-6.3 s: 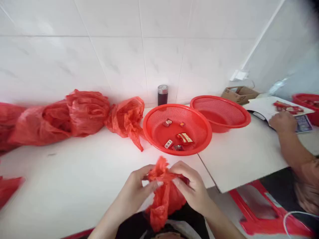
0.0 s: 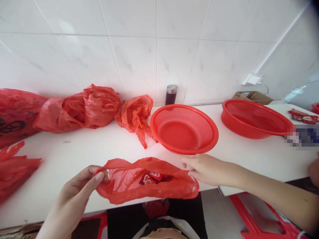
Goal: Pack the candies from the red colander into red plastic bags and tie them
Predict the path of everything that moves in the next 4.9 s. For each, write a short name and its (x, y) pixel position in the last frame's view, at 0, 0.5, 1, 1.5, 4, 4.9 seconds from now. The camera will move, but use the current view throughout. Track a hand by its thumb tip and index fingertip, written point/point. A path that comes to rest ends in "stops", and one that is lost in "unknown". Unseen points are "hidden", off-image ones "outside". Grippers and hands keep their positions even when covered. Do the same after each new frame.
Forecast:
red plastic bag: (149, 181) (144, 183) (150, 177) (136, 165) (149, 192) (141, 175)
handful of small wrapped candies: (154, 177) (152, 179) (171, 173) hidden hidden hidden
left hand: (101, 170)/(105, 177) (99, 174)/(103, 181) (73, 159)/(78, 160) (149, 129)/(154, 118) (99, 193)/(101, 205) (130, 166)/(136, 161)
right hand: (190, 169)/(188, 168) (192, 170)/(187, 168) (202, 113)/(205, 110) (139, 99)/(141, 93) (195, 173)/(195, 189) (153, 154)/(151, 154)

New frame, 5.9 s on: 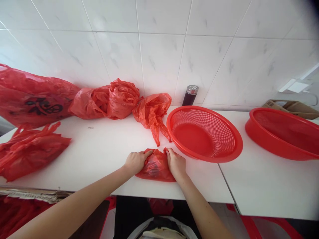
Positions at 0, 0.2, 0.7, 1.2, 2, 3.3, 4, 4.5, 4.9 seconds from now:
red plastic bag: (155, 167) (153, 167) (146, 166) (129, 163) (35, 157) hidden hidden (50, 155) (50, 155)
red plastic colander: (284, 134) (284, 134) (284, 134) hidden hidden outside outside stops
left hand: (146, 158)/(152, 151) (139, 149)/(142, 157) (116, 157)/(119, 165) (129, 151)/(131, 151) (48, 147)/(40, 142) unknown
right hand: (167, 152)/(166, 152) (172, 151)/(170, 150) (173, 153)/(170, 150) (167, 155)/(165, 158) (162, 158)/(164, 159) (278, 145)/(293, 143) (273, 158)/(280, 151) (198, 160)/(197, 151) (184, 161)/(181, 155)

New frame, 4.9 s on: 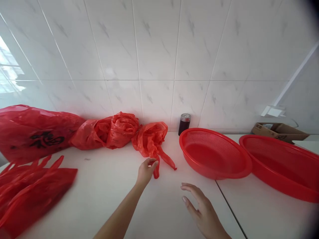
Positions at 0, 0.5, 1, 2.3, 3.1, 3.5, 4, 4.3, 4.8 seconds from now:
red plastic bag: (157, 153) (150, 202) (152, 197) (170, 214) (173, 172) (170, 176) (169, 162) (167, 157) (167, 157)
tied red bag of candies: hidden hidden hidden hidden hidden (8, 193) (17, 182) (31, 161) (18, 171)
left hand: (158, 163)/(157, 164) (157, 209)/(143, 207) (112, 202)/(121, 189) (138, 211)/(153, 185) (117, 141)/(120, 135) (44, 167)/(36, 166) (14, 168)/(4, 172) (20, 149)/(16, 148) (16, 156)/(12, 155)
right hand: (186, 197)/(183, 189) (167, 196)/(159, 190) (193, 192)/(176, 179) (189, 212)/(178, 208) (165, 196)/(159, 183) (158, 221)/(150, 216) (160, 178)/(162, 168) (163, 164)/(163, 158) (165, 168)/(163, 166)

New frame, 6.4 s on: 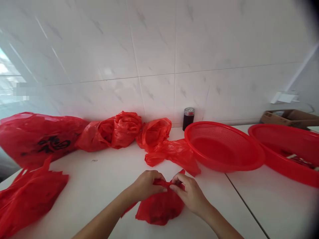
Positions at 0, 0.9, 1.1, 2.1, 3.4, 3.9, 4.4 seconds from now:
red plastic bag: (173, 154) (173, 154) (173, 154) hidden (179, 157) (175, 199) (182, 214)
tied red bag of candies: (159, 204) (177, 195) (178, 197) (71, 198) (82, 192) stops
left hand: (166, 190)/(165, 189) (156, 191)/(158, 187) (151, 197)/(157, 193) (68, 185)/(64, 186) (156, 165)/(156, 161) (137, 191)/(139, 183) (156, 216)/(158, 221)
right hand: (172, 185)/(172, 188) (189, 179)/(190, 183) (188, 184)/(193, 187) (196, 190)/(197, 191) (200, 190)/(194, 188) (200, 192)/(194, 186) (223, 220)/(202, 186)

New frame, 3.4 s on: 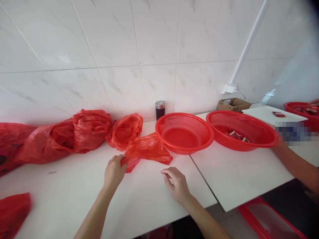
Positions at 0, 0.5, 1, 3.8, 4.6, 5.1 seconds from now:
red plastic bag: (147, 150) (138, 189) (147, 200) hidden hidden (159, 201)
bunch of red and white candies: (238, 137) (238, 137) (238, 137) (171, 153) (174, 147) (176, 153)
left hand: (126, 162)/(126, 158) (102, 193)/(104, 185) (122, 210)/(125, 214) unknown
right hand: (165, 174)/(160, 174) (162, 177)/(158, 173) (182, 193)/(168, 171) (178, 167)/(169, 140) (169, 153)/(167, 140) (174, 161)/(168, 147)

